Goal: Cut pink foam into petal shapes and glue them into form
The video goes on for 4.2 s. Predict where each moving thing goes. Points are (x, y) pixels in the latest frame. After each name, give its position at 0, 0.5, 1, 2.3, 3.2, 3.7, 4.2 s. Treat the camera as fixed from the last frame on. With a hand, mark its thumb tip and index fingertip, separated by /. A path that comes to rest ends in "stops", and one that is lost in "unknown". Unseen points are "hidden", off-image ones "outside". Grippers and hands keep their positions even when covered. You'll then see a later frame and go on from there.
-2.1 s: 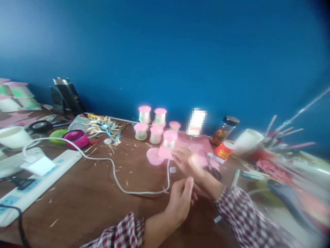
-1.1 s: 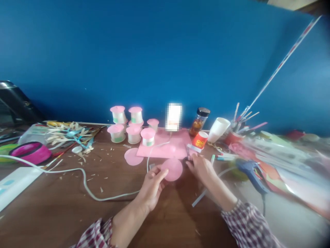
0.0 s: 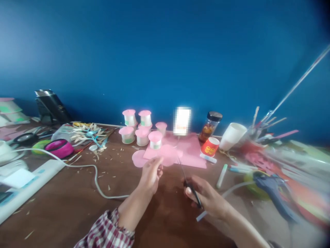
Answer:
black-handled scissors: (188, 185) (181, 186) (181, 186) (182, 185) (195, 175) (198, 173) (196, 176)
left hand: (164, 156)/(161, 160) (163, 157)/(161, 161) (167, 160)/(164, 164) (167, 160)/(164, 165) (169, 164)/(166, 165) (171, 163)/(166, 167) (170, 163)/(166, 163)
right hand: (184, 189)/(182, 185) (178, 191)/(175, 190) (177, 192)/(175, 189) (178, 188)/(177, 188) (197, 182)/(202, 178) (202, 181)/(202, 178) (202, 187)/(199, 177)

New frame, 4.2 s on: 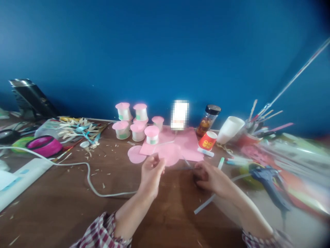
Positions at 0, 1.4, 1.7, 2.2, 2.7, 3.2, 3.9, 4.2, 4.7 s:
pink foam circle: (169, 155) (184, 168) (184, 167) (184, 165) stops
left hand: (167, 158)/(164, 158) (181, 169)/(178, 172) (181, 168)/(181, 170) (185, 172)/(184, 169) (181, 170)/(182, 167) (177, 164)/(181, 167) (183, 168)/(183, 166) (183, 169)/(178, 160) (182, 168)/(179, 161)
right hand: (200, 181)/(197, 172) (185, 176)/(185, 179) (187, 174)/(187, 179) (185, 170)/(184, 175) (184, 171)/(182, 177) (184, 171)/(183, 175) (187, 167)/(185, 175) stops

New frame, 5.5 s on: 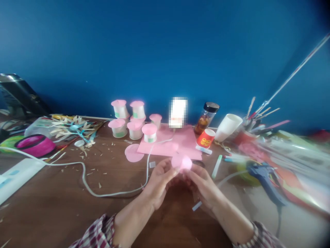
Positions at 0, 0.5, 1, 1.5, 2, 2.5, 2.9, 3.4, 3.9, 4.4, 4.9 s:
pink foam circle: (181, 162) (181, 162) (179, 158) (182, 160) (181, 161) (180, 163) (179, 169) (180, 181) (178, 188) (176, 188) (175, 188)
white glue tube: (203, 150) (203, 150) (203, 150) (203, 150) (203, 150) (203, 150) (203, 149) (196, 161) (193, 182) (182, 192) (179, 193)
left hand: (180, 167)/(178, 160) (181, 169)/(178, 160) (179, 167)/(168, 152) (181, 168)/(170, 153) (177, 165)/(176, 168) (178, 167)/(174, 169) (177, 173)/(173, 170) (176, 179)/(170, 172) (169, 189)/(170, 192) (170, 189)/(172, 188) (170, 188)/(170, 193)
right hand: (184, 169)/(183, 174) (183, 169)/(182, 173) (187, 166)/(184, 167) (185, 168)/(182, 168) (184, 167)/(183, 170) (192, 161)/(192, 158) (205, 153)/(204, 150) (200, 163)/(196, 158) (190, 185)/(191, 181) (179, 194)/(180, 196) (176, 196)/(177, 196)

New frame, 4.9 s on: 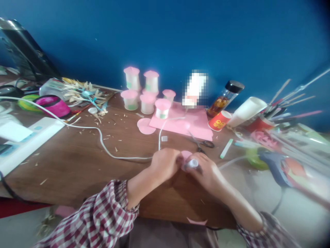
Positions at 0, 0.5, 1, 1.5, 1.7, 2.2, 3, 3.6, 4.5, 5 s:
pink foam circle: (186, 160) (186, 161) (186, 160) (186, 161) (185, 160) (186, 161) (189, 160) (189, 158) (188, 154) (194, 139)
white glue tube: (192, 163) (196, 162) (193, 164) (196, 161) (192, 162) (195, 163) (220, 137) (215, 132) (224, 139) (224, 139)
left hand: (181, 159)/(180, 164) (181, 160)/(181, 162) (182, 161)/(181, 163) (181, 161)/(181, 163) (182, 160)/(181, 162) (181, 161)/(182, 163) (183, 160)/(180, 150) (181, 159)/(180, 154) (179, 158)/(183, 152) (194, 145)/(187, 134)
right hand: (187, 166)/(188, 166) (192, 164)/(191, 164) (190, 165)/(190, 166) (191, 163)/(190, 162) (189, 164)/(189, 164) (192, 165)/(192, 166) (217, 139)/(222, 138) (215, 134)/(213, 133) (195, 153)/(192, 150) (200, 141)/(203, 144)

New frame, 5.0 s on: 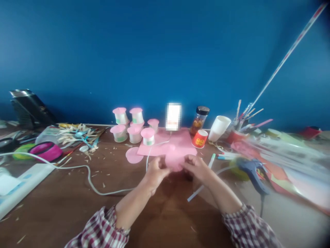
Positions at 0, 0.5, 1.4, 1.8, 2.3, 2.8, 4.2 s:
left hand: (175, 167)/(170, 158) (177, 164)/(177, 164) (177, 164)/(176, 163) (178, 164)/(176, 163) (179, 164)/(177, 161) (178, 164)/(174, 159) (178, 163)/(172, 155)
right hand: (179, 162)/(184, 165) (179, 160)/(183, 163) (179, 160)/(182, 164) (179, 161)/(181, 165) (178, 160)/(181, 165) (178, 163)/(178, 161) (177, 165)/(177, 159)

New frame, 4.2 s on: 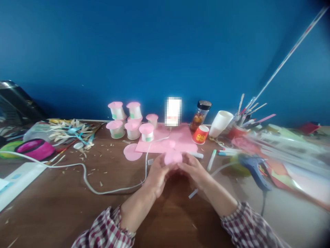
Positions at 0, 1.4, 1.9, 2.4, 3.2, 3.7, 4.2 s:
pink foam circle: (173, 158) (176, 134) stops
black-handled scissors: hidden (183, 164) (183, 164) (183, 164) (183, 164) (187, 164) (192, 158)
pink foam circle: (133, 152) (133, 152) (133, 152) (134, 151) (169, 149) (163, 147) (159, 146)
left hand: (179, 161)/(172, 153) (186, 181)/(191, 183) unknown
right hand: (178, 163)/(178, 156) (177, 135)/(176, 129) unknown

